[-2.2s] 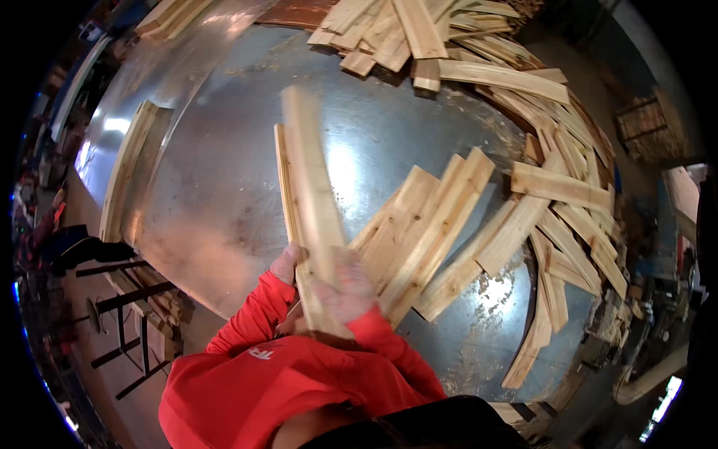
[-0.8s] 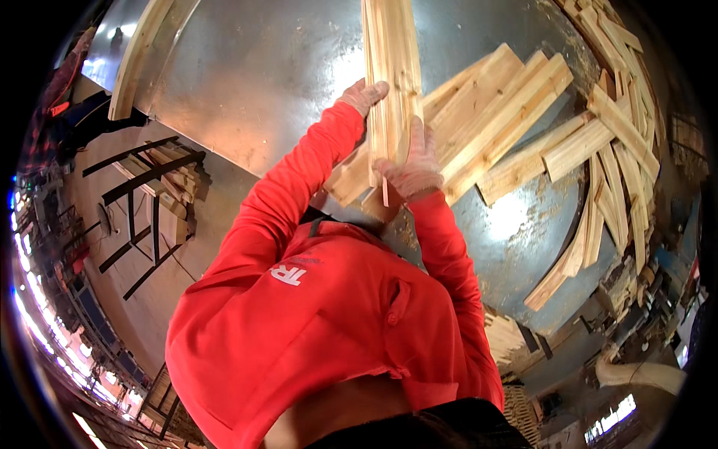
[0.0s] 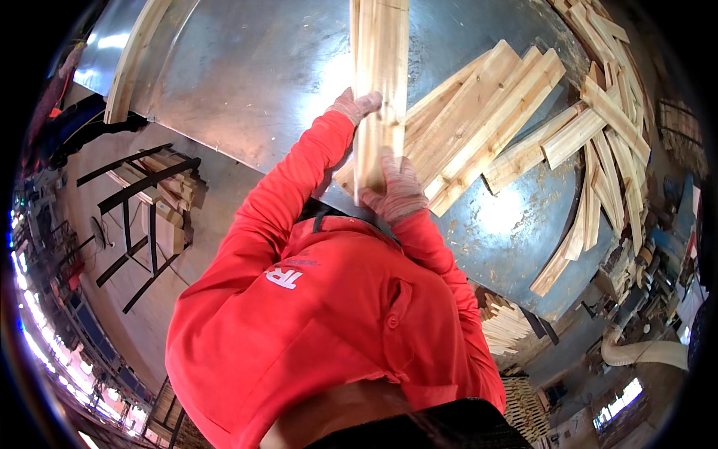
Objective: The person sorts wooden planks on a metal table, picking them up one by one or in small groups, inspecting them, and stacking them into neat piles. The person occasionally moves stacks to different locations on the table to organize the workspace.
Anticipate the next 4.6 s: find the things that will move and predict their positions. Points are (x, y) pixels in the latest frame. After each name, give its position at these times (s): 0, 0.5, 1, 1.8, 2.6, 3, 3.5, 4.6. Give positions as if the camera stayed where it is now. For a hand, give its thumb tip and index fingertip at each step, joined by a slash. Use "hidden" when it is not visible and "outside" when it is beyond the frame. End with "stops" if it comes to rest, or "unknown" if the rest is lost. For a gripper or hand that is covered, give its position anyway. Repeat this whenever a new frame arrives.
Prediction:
bundle of wooden planks: (365, 90) (307, 79) (309, 66) (298, 72) (256, 75) (250, 76) (268, 80) (245, 77)
knotty tan plank: (432, 107) (432, 107) (432, 107) (353, 87) (341, 62) (362, 71) (398, 79) (375, 65)
left hand: (371, 93)/(369, 91) (313, 88)/(294, 86) (312, 113)/(275, 75) (283, 104)/(265, 75) (257, 123)/(226, 96) (246, 110)/(237, 88) (249, 103)/(252, 90) (331, 47)/(353, 49)
right hand: (370, 187)/(392, 144) (424, 140)/(463, 131) (348, 112)/(384, 96) (345, 91)/(367, 88) (286, 127)/(326, 93) (332, 128)/(372, 106) (400, 128)/(387, 107) (395, 163)/(407, 134)

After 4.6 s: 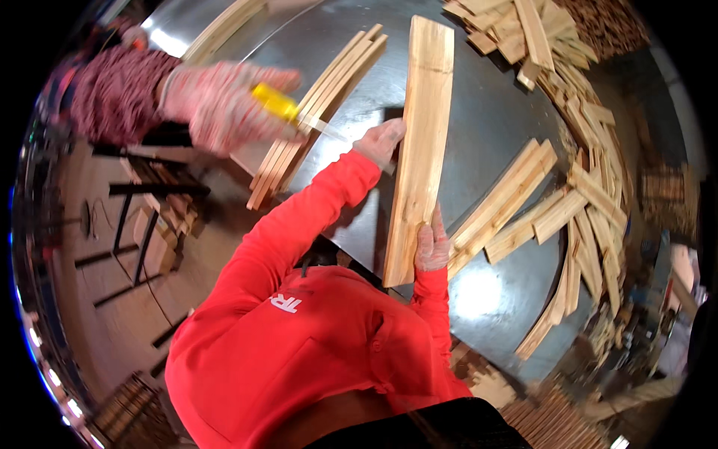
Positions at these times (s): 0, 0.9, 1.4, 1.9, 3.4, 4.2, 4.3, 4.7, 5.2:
bundle of wooden planks: (314, 112) (314, 112) (314, 112) (314, 112) (314, 112) (336, 111) (343, 113) (349, 85) (264, 39)
knotty tan plank: (423, 144) (141, 247) (136, 188) hidden hidden hidden hidden hidden hidden
light wooden plank: (494, 196) (494, 196) (494, 196) (494, 196) (349, 131) hidden hidden hidden hidden
light knotted plank: (507, 205) (507, 205) (507, 205) (507, 205) (384, 141) hidden hidden hidden hidden
left hand: (402, 121)/(412, 127) (158, 251)/(160, 247) (156, 194)/(155, 196) (185, 249)/(182, 244) (314, 192)/(309, 171) (293, 142)/(316, 146) (300, 153)/(307, 161) (335, 149)/(303, 113) (219, 88)/(209, 73)
right hand: (423, 227)/(432, 206) (205, 262)/(206, 255) (213, 250)/(221, 247) (398, 232)/(427, 229) (320, 232)/(332, 213) (338, 148)/(338, 141) (333, 150)/(345, 141) (330, 187)/(335, 172) (340, 195)/(346, 188)

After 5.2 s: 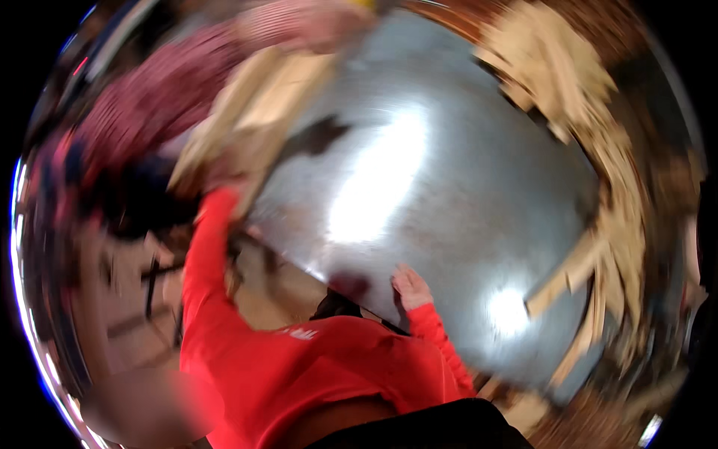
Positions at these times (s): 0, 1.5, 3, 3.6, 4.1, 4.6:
bundle of wooden planks: (275, 112) (238, 132) stops
reddish streaked plank: hidden hidden hidden (596, 284) (644, 232) (630, 163)
pale streaked plank: hidden hidden hidden (453, 256) (455, 213) (611, 127)
left hand: (240, 178)/(222, 160) (586, 131)/(571, 126) (561, 287)/(547, 261) (489, 310)/(476, 303) (446, 279)/(432, 276) (485, 241)/(476, 228)
right hand: (395, 277)/(397, 266) (610, 167)/(608, 163) (553, 291)/(546, 290) (586, 321)/(586, 319) (632, 276)/(638, 271) (639, 200)/(641, 199)

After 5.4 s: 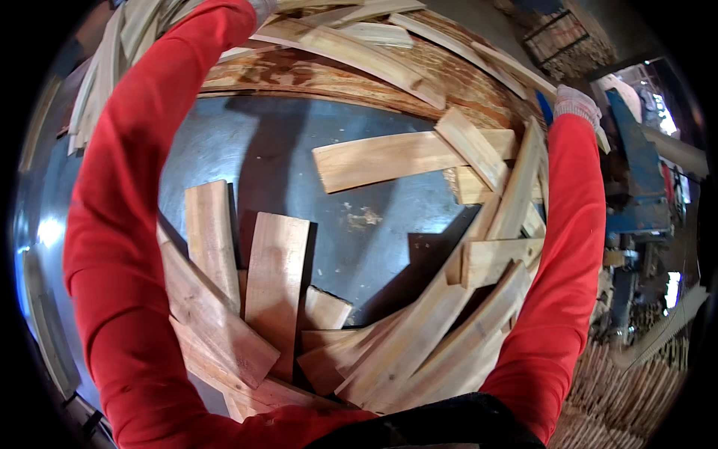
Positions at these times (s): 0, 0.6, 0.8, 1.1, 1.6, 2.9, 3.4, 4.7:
reddish streaked plank: (519, 71) (522, 153) (473, 262) (429, 404) (456, 365) stops
pale streaked plank: (270, 116) (228, 227) (248, 315) (435, 278) stops
pale plank with large knot: hidden (195, 229) (195, 229) (195, 229) (266, 112) (253, 146) (227, 260) (248, 263)
pinkish wooden plank: hidden (305, 268) (305, 268) (305, 268) (357, 112) (318, 192) (221, 165) (242, 386)
left hand: (256, 24)/(258, 16) (126, 311)/(126, 307) outside/(202, 427) (296, 335)/(287, 295) (217, 152)/(215, 120) (200, 189)/(179, 152) (210, 344)/(207, 265) (256, 248)/(261, 244)
right hand: (564, 96)/(572, 103) (588, 224)/(588, 207) (507, 350)/(516, 327) (431, 400)/(467, 376) (291, 181)/(355, 156) (354, 215)/(363, 199) (228, 344)/(245, 316) (357, 353)/(407, 296)

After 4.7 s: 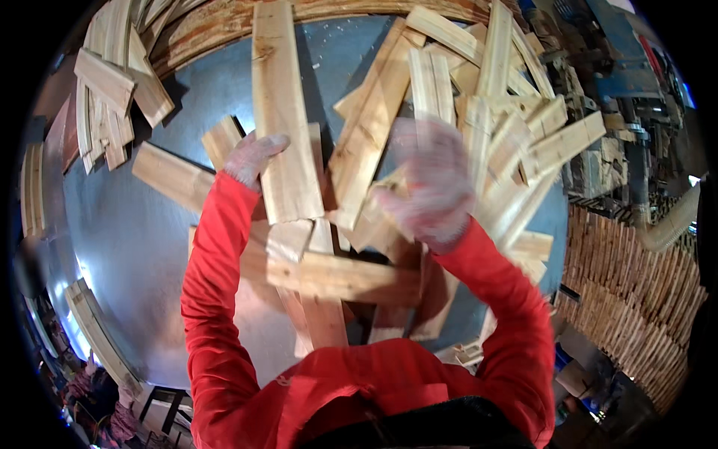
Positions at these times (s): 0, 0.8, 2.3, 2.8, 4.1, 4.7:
broad pale plank: (185, 182) (185, 182) (219, 170) (261, 300) hidden hidden
tan plank with dark knots: (320, 276) (320, 276) (320, 276) (276, 248) (238, 363) hidden
pale streaked plank: (432, 95) (458, 312) (247, 346) (216, 330) hidden hidden
pale plank with large knot: (283, 118) (322, 324) (227, 306) hidden hidden (194, 363)
left hand: (285, 134)/(288, 135) (339, 349)/(329, 331) (273, 349)/(269, 334) (271, 336)/(274, 318) (187, 386)/(161, 391) (183, 377)/(172, 368)
right hand: (383, 191)/(411, 131) (473, 353)/(442, 325) (268, 236)/(279, 185) (354, 288)/(354, 255) (293, 391)/(282, 375) (224, 359)/(232, 338)

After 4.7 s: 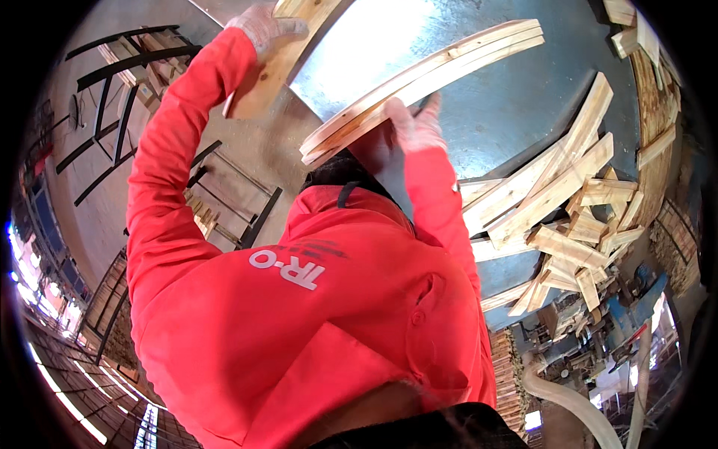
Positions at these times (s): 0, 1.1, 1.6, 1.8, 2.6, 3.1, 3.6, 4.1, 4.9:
pale plank with large knot: (286, 45) (475, 101) stops
small stack of planks: (417, 84) (537, 251) (519, 277) (523, 277) (589, 252) (579, 166) hidden hidden (502, 150)
yellowish knotty plank: hidden hidden hidden hidden (480, 137) (260, 41) (81, 136) (120, 50) hidden
left hand: (298, 38)/(290, 13) (490, 207)/(503, 213) (497, 213)/(518, 217) (503, 226)/(518, 238) (395, 147)/(399, 118) (251, 65)/(253, 62) (88, 127)/(89, 132) (119, 65)/(122, 68) (373, 147)/(383, 95)
right hand: (408, 105)/(425, 103) (516, 247)/(522, 237) (497, 264)/(499, 252) (489, 264)/(491, 257) (562, 232)/(563, 233) (546, 175)/(549, 183) (439, 108)/(472, 122) (420, 84)/(462, 96) (438, 178)/(455, 172)

